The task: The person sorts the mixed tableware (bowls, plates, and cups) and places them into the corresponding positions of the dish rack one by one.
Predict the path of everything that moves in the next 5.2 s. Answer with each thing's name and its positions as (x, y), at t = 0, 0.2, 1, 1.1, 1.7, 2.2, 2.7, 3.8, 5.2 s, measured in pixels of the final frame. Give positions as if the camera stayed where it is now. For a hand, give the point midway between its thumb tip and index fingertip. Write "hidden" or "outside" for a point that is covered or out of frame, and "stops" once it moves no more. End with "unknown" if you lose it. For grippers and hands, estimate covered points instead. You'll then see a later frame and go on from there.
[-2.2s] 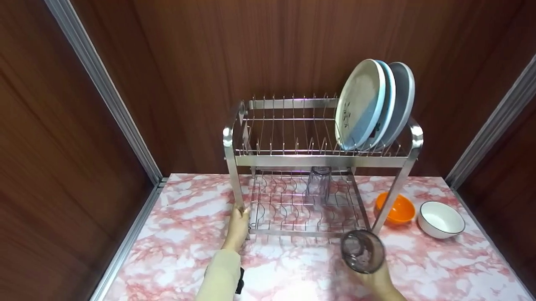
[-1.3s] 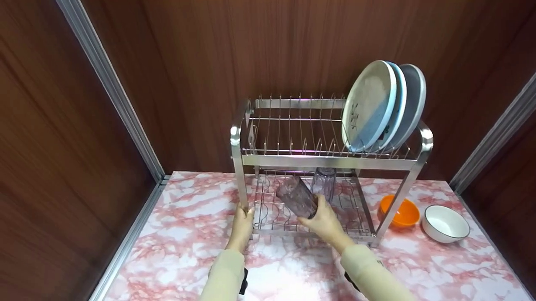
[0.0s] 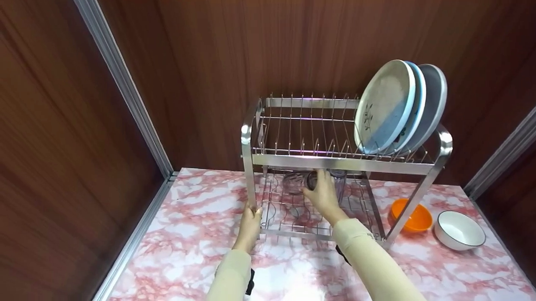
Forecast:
right hand: (312, 176) (312, 174) (307, 171) (306, 171) (307, 170) (311, 177) (315, 191) (376, 251) (421, 224)

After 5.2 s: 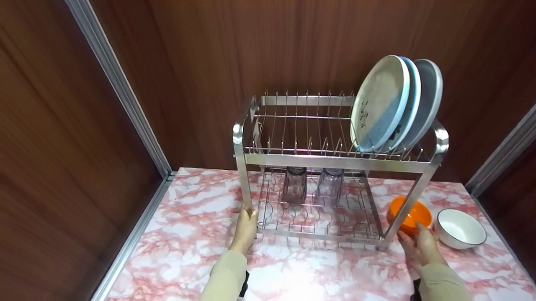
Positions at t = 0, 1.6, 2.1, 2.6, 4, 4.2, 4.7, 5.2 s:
orange bowl: (410, 216) (421, 238) (397, 249) (367, 263) (283, 206) (281, 203) (274, 204) (276, 205)
right hand: (420, 222) (434, 247) unknown

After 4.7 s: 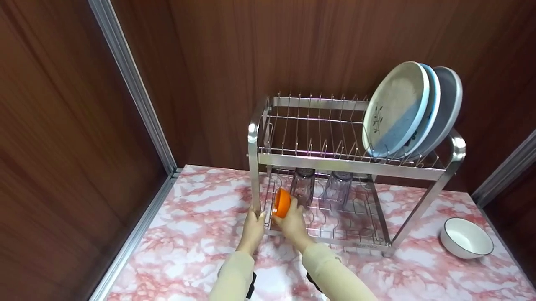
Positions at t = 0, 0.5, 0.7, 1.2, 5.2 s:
white ribbed bowl: (466, 238) (466, 238) (466, 238) (466, 238) (353, 254)
right hand: (285, 204) (290, 208) (295, 212) (331, 224) (374, 247)

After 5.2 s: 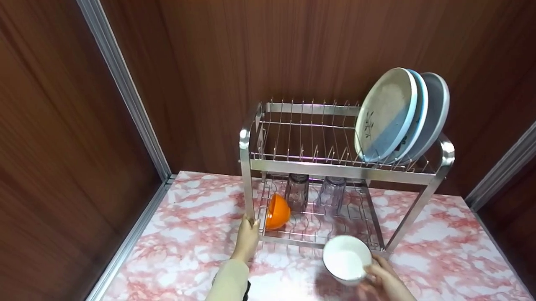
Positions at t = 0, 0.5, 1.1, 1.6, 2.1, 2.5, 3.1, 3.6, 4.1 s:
white ribbed bowl: (348, 260) (316, 223) (298, 213) (290, 211) (286, 210) stops
right hand: (368, 252) (334, 218) (303, 210) (291, 209) (289, 209) (290, 210) (290, 210) (295, 215) unknown

